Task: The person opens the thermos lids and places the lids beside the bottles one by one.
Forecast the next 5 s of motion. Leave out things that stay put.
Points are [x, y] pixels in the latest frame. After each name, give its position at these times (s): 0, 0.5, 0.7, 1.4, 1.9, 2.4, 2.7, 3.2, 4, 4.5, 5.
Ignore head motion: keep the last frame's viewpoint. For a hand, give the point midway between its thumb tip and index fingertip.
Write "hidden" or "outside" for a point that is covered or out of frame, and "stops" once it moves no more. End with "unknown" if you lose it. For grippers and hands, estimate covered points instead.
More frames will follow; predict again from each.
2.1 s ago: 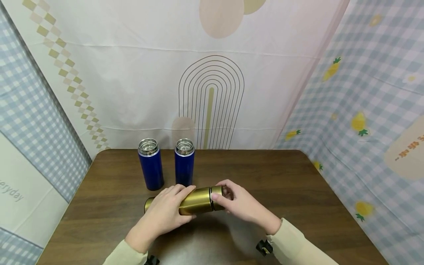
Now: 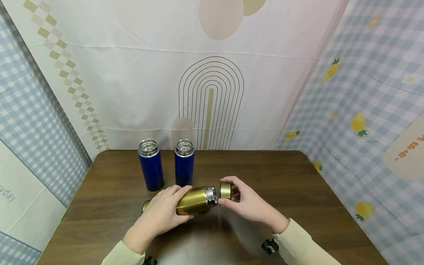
gold thermos bottle: [182, 202] [188, 200] [195, 196] [214, 174] [216, 168] [215, 167] [215, 167] [219, 166] stops
gold thermos lid: [225, 191] [234, 189] [237, 189] [243, 193] [239, 196] [236, 198] [235, 197] stops
left hand: [194, 201] [198, 199] [203, 194] [222, 173] [223, 164] stops
right hand: [222, 191] [229, 189] [233, 188] [240, 191] [238, 193] [235, 194] [233, 194] [232, 197] stops

